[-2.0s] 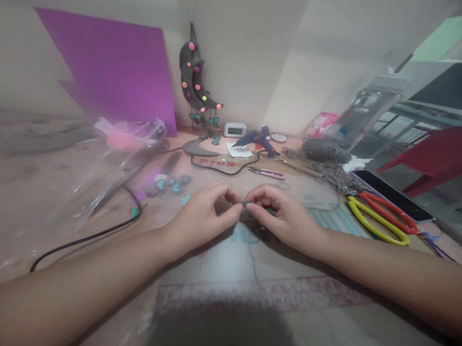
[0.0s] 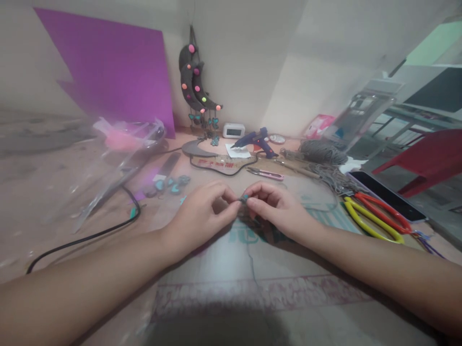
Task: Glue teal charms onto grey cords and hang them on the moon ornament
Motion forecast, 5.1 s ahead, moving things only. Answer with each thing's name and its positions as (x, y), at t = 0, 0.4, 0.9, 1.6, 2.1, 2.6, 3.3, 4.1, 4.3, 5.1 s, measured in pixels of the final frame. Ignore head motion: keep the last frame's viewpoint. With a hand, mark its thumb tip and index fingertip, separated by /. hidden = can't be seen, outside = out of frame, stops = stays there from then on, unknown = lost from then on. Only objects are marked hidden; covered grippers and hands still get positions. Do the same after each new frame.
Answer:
teal and grey charm: (244, 199) (242, 201) (241, 205) (242, 203) (245, 194) (242, 194) (241, 195) (234, 187) (235, 188) (241, 195)
grey cord: (250, 252) (249, 252) (250, 252) (250, 253) (250, 251) (250, 250) (255, 200) (249, 197) (256, 203) (251, 199)
left hand: (236, 204)/(232, 210) (234, 204)/(237, 204) (233, 207)/(235, 207) (234, 205)/(235, 208) (233, 191)/(234, 196) (235, 198)/(232, 201) (235, 197)/(231, 201) (230, 188)/(227, 194) (230, 190)/(228, 195) (236, 198)/(233, 201)
right hand: (245, 199)/(245, 201) (245, 204)/(247, 205) (244, 207)/(245, 208) (245, 206)/(245, 208) (247, 196)/(249, 199) (244, 206)/(244, 194) (265, 176)/(260, 166) (254, 199)/(274, 221) (283, 211)/(308, 229) (246, 210)/(244, 177)

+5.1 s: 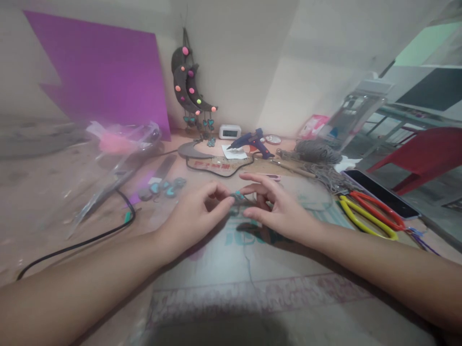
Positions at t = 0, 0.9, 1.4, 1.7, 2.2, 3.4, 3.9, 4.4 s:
grey cord: (247, 200) (248, 202) (255, 201) (256, 201) (252, 203) (245, 201) (253, 199) (253, 197)
pink thread snips: (270, 177) (270, 177) (258, 175) (259, 169) (261, 175) stops
right hand: (242, 211)/(240, 178) (260, 185)/(247, 182) (264, 176)/(256, 173) (266, 172)/(257, 169) (257, 191)/(254, 193) (245, 210)/(239, 189) (268, 169)/(265, 159) (269, 156)/(268, 143)

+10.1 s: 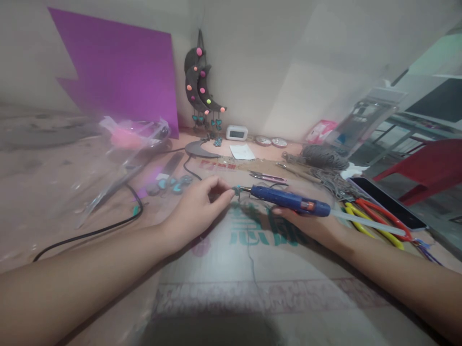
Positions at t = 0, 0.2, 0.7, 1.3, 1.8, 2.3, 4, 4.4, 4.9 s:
grey cord: (249, 203) (249, 203) (250, 204) (250, 204) (249, 202) (249, 203) (258, 198) (245, 189) (245, 190)
blue hot glue gun: (287, 199) (286, 199) (287, 199) (287, 200) (287, 198) (288, 199) hidden (263, 141) (263, 141)

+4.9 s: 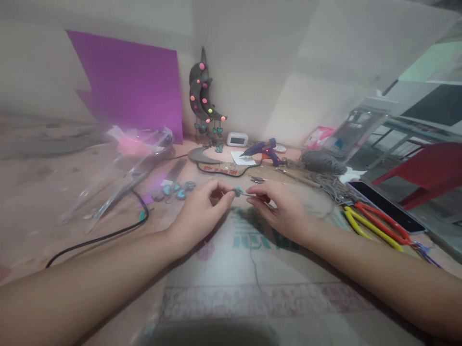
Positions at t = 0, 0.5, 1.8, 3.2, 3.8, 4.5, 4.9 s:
teal and grey charm: (238, 192) (241, 197) (238, 191) (235, 188) (230, 184) (230, 186) (231, 189)
grey cord: (247, 195) (249, 196) (250, 200) (245, 198) (239, 197) (253, 206) (254, 206)
left hand: (232, 193)/(231, 198) (237, 200)/(236, 204) (232, 192)/(231, 196) (235, 189)/(230, 194) (231, 184)/(226, 187) (230, 185)/(225, 190) (233, 187)/(227, 192)
right hand: (250, 200)/(248, 196) (251, 194)/(251, 200) (257, 187)/(255, 185) (260, 175)/(261, 187) (241, 201)/(243, 207) (270, 172)/(271, 171) (269, 182)/(265, 182)

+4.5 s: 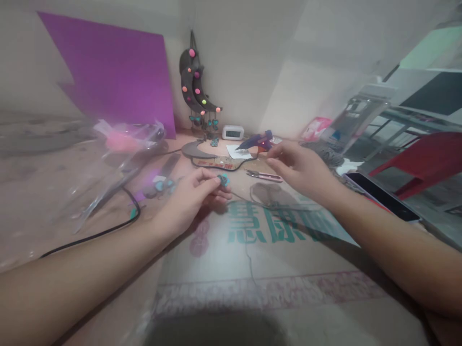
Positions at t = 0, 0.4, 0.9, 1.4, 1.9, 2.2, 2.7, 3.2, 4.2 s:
grey cord: (247, 200) (248, 201) (237, 195) (236, 197) stops
pink thread snips: (265, 176) (258, 173) (245, 183) (239, 191) (240, 192) (242, 184) (240, 192) stops
right hand: (264, 165)/(266, 164) (265, 176)/(261, 176) (254, 184)/(238, 178) (248, 193)/(235, 190) (248, 192)/(237, 191) (251, 187)/(240, 186) (248, 192)/(236, 191) stops

